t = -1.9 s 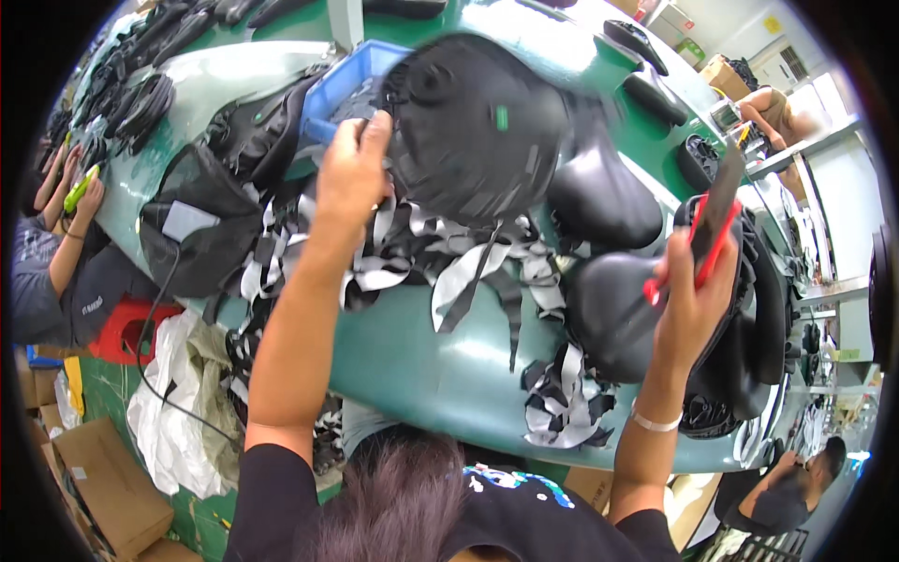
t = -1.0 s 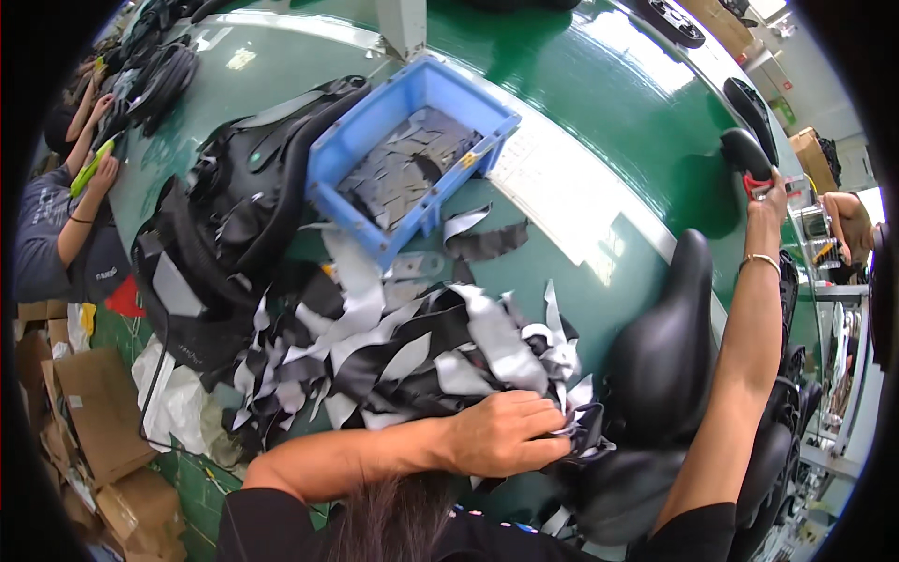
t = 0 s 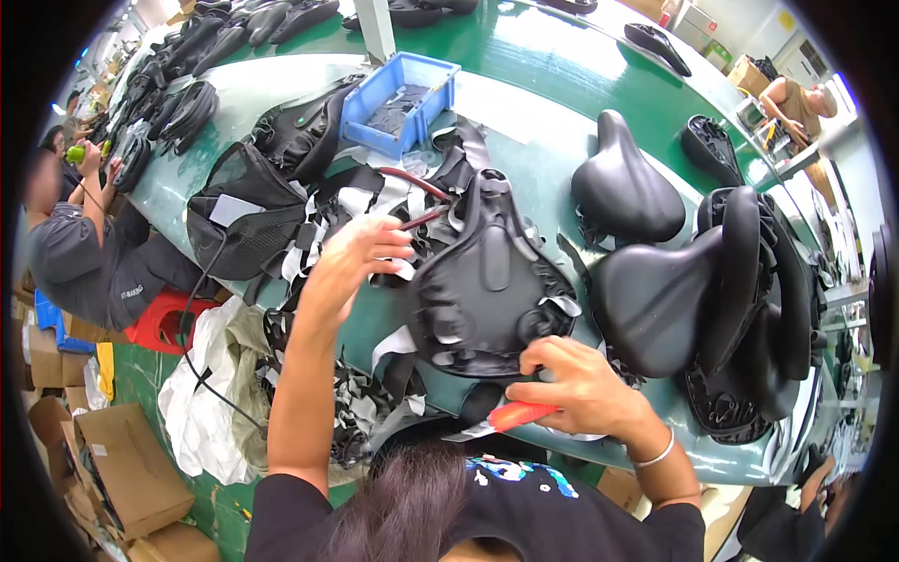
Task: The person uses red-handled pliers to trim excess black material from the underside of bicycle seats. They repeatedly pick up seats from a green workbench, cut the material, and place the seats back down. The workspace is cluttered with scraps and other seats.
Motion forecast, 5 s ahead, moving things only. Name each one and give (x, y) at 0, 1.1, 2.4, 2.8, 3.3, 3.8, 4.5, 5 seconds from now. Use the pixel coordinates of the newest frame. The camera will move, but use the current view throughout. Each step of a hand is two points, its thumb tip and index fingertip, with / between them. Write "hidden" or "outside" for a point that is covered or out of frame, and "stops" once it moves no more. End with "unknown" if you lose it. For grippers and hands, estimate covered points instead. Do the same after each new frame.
red utility knife: (508, 417) (573, 354) (543, 303) (539, 345) (558, 326) (539, 300) (573, 405) (726, 156)
black bicycle seat: (489, 288) (446, 343) (447, 328) (446, 306) (468, 311) (458, 360) (477, 372) (519, 62)
left hand: (386, 229)/(400, 232) (409, 276)/(381, 252) (499, 258)/(478, 264) (371, 176)/(403, 213) (488, 222)/(472, 220) (399, 225)/(429, 265) (350, 186)/(365, 185) (477, 215)/(467, 223)
right hand: (541, 398)/(530, 376) (563, 378)/(580, 329) (551, 341)/(550, 290) (541, 368)/(551, 315) (568, 350)/(565, 303) (574, 329)/(544, 290) (563, 434)/(585, 388) (694, 153)/(710, 147)

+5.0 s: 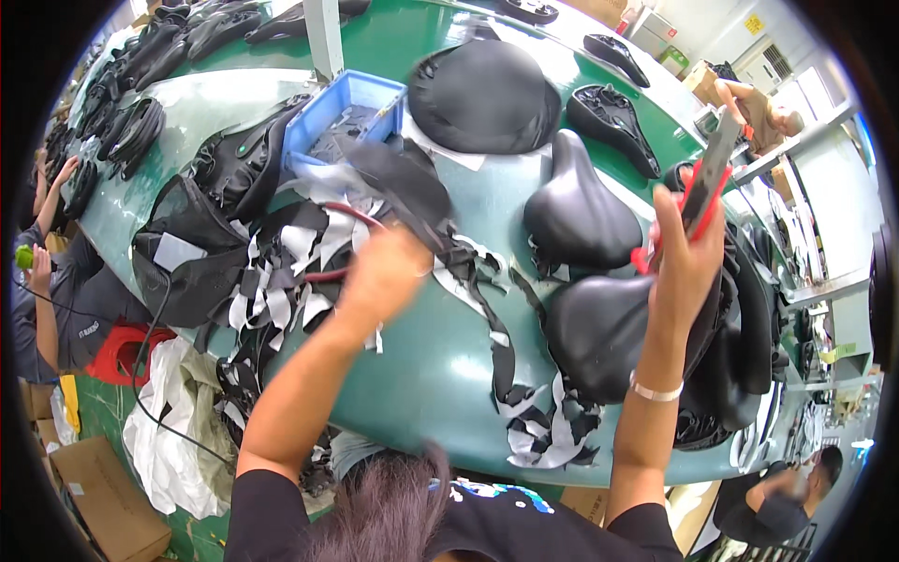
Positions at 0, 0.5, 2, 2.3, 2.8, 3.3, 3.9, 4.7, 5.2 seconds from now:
red utility knife: (700, 197) (615, 130) (564, 403) (587, 317) (520, 363) (522, 370) (556, 370) (526, 361) (514, 341)
black bicycle seat: (485, 96) (505, 123) (505, 123) (505, 123) hidden hidden hidden hidden hidden
black bicycle seat: (611, 124) (609, 116) (419, 390) (405, 377) (412, 395) (416, 368) (427, 386) (426, 367) (440, 412)
left hand: (432, 256)/(422, 263) (502, 303)/(508, 300) (382, 316)/(370, 291) (335, 324)/(305, 296) (472, 345)/(459, 349) (440, 263)/(420, 234) (421, 310)/(402, 309) (492, 329)/(479, 327) (405, 320)/(406, 314)
right hand: (666, 194)/(683, 185) (600, 115)/(608, 119) (521, 428)/(559, 382) (548, 336)/(559, 303) (534, 386)/(524, 341) (530, 401)/(532, 357) (534, 401)/(553, 352) (534, 391)/(533, 346) (553, 360)/(522, 324)

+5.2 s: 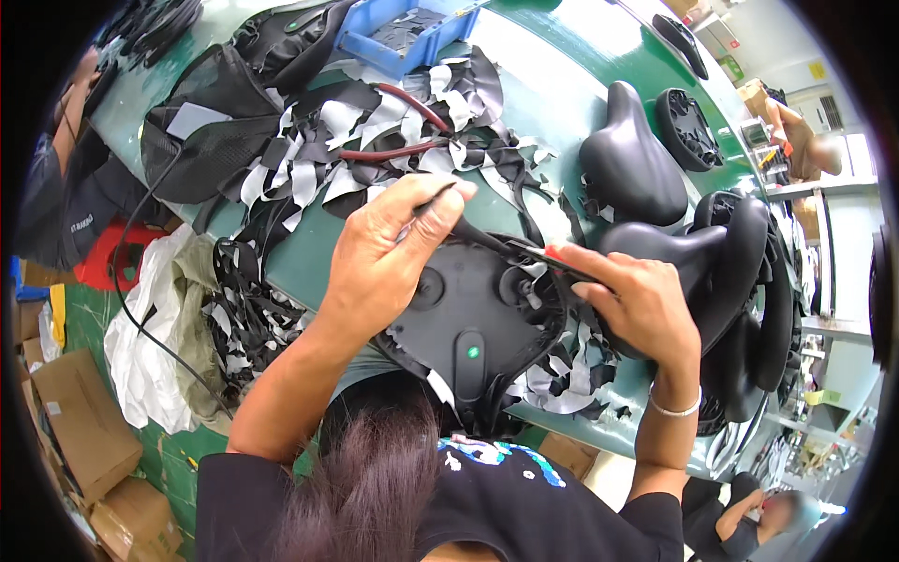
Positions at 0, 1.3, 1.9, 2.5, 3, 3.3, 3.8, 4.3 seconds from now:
red utility knife: (555, 259) (592, 276) (547, 349) (700, 165) (674, 118) (665, 168) (591, 286) (546, 345)
black bicycle seat: (471, 320) (470, 232) (465, 239) (480, 176) (548, 8) stops
black bicycle seat: (688, 129) (688, 129) (688, 129) (688, 129) (654, 77) (597, 64) (473, 242) (465, 255)
left hand: (454, 203)/(450, 202) (486, 318)/(492, 297) (497, 302)/(500, 294) (453, 96)/(430, 116) (517, 197)/(505, 205) (456, 96)/(493, 126) (486, 176)/(473, 171) (457, 194)/(443, 188)
right hand: (591, 289)/(568, 241) (585, 293)/(589, 270) (547, 374)/(531, 337) (669, 165)/(679, 152) (667, 105)/(668, 113) (649, 171)/(646, 163) (586, 310)/(597, 268) (531, 374)/(555, 328)

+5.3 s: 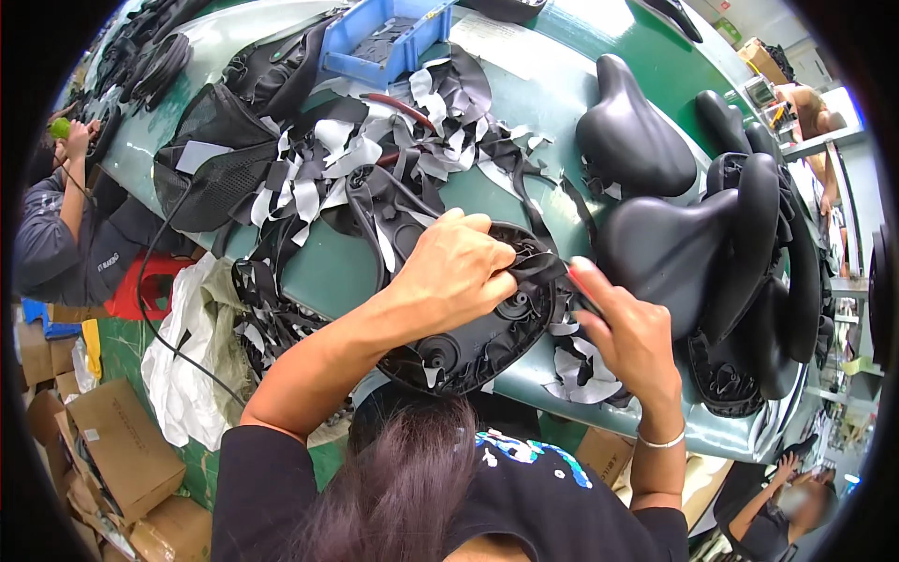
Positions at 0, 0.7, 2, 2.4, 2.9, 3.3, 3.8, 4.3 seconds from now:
red utility knife: (579, 288) (561, 240) (588, 261) (585, 353) (737, 197) (704, 107) (671, 38) (611, 290)
black bicycle seat: (449, 309) (459, 250) (485, 295) (488, 305) (495, 113) outside outside hidden
black bicycle seat: (721, 119) (721, 119) (721, 119) (721, 119) (721, 119) (692, 90) (602, 36) (461, 235)
bunch of black and gray scraps: (372, 152) (372, 152) (372, 152) (372, 152) (372, 152) (397, 150) (361, 154) (388, 153)
left hand: (499, 278)/(478, 279) (510, 183)/(497, 175) (551, 237)/(544, 238) outside/(244, 52) (430, 88)/(433, 105) (507, 177)/(523, 151) (480, 116)/(495, 120) (469, 157)/(475, 151)
right hand: (576, 315)/(578, 262) (565, 289)/(574, 237) (607, 289)/(595, 236) (574, 383)/(595, 335) (689, 196)/(711, 176) (689, 85)/(698, 92) (639, 66)/(643, 51) (592, 320)/(615, 264)

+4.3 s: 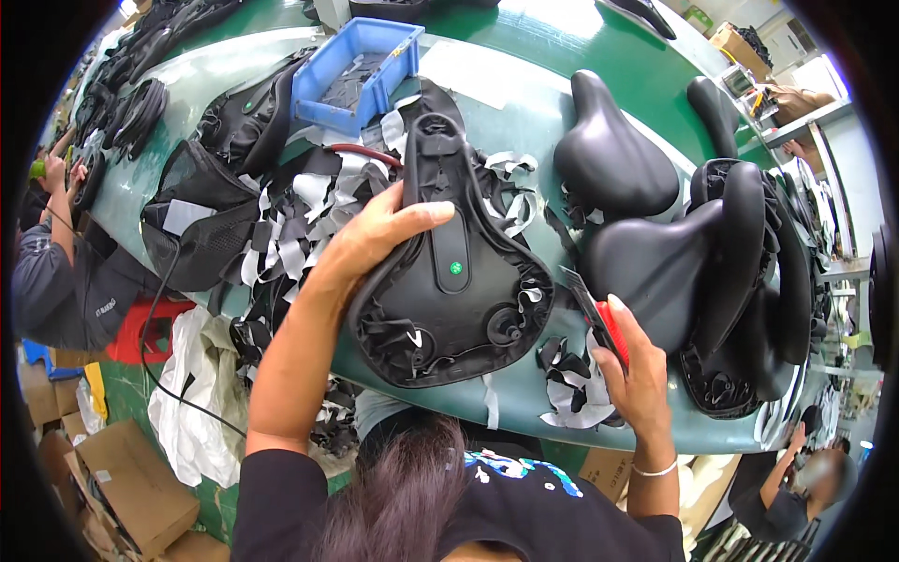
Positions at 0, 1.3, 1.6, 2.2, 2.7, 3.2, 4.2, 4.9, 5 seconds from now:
red utility knife: (601, 323) (508, 388) (518, 307) (545, 389) (547, 384) (513, 284) (558, 347) (561, 322) (568, 343)
black bicycle seat: (449, 281) (422, 344) (428, 348) (438, 376) (445, 374) (450, 352) (455, 331) (463, 357) (464, 356)
left hand: (450, 207)/(457, 193) (439, 293)/(415, 239) (450, 269)/(434, 252) (452, 297)/(436, 289) (449, 297)/(434, 290) (436, 271)/(421, 267) (486, 253)/(490, 246) (289, 173)/(318, 206) (321, 181)/(331, 200)
right hand: (584, 352)/(603, 299) (524, 398)/(525, 335) (555, 352)/(529, 303) (547, 423)/(559, 369) (550, 426)/(557, 376) (517, 321)/(534, 265) (563, 381)/(564, 330) (591, 356)/(566, 310) (591, 376)/(577, 328)

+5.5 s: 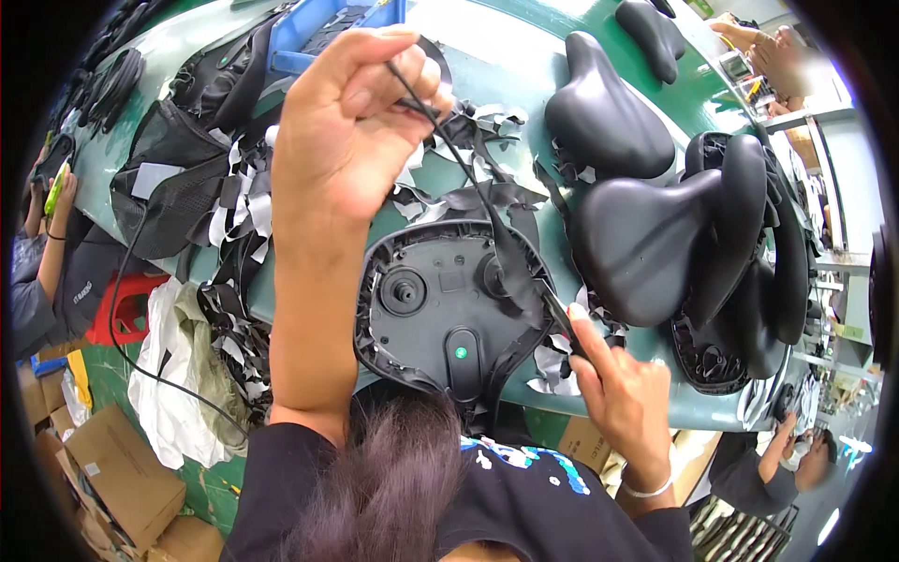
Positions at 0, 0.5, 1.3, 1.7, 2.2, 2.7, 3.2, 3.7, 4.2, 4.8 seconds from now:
red utility knife: (565, 323) (554, 360) (636, 298) (507, 190) (499, 208) (559, 51) (349, 182) outside (640, 2) (590, 281)
black bicycle seat: (452, 312) outside stops
black bicycle seat: (652, 35) (652, 35) (652, 35) (652, 35) (652, 35) (652, 35) (652, 35) (652, 35) outside (439, 152)
red-handled pliers: (351, 122) (351, 122) (351, 122) (351, 122) (424, 211) (500, 62) stops
bunch of black and gray scraps: (421, 169) (421, 169) (356, 189) (339, 238) (327, 234) (349, 262) (322, 312) (271, 329) stops
left hand: (368, 41)/(367, 73) (318, 129)/(328, 134) (491, 291)/(504, 277) (336, 362)/(318, 316) (321, 297)/(309, 270) (345, 349)/(354, 322) (284, 402)/(283, 374) (526, 211)/(516, 197) (523, 188)/(514, 184) (438, 190)/(444, 180)
right hand: (578, 365)/(577, 312) (554, 389)/(570, 342) (616, 310)/(630, 283) (495, 219)/(512, 183) (494, 214)/(495, 187) (536, 53)/(549, 46) (358, 204)/(380, 163) outside outside/(622, 5) (554, 284)/(551, 266)

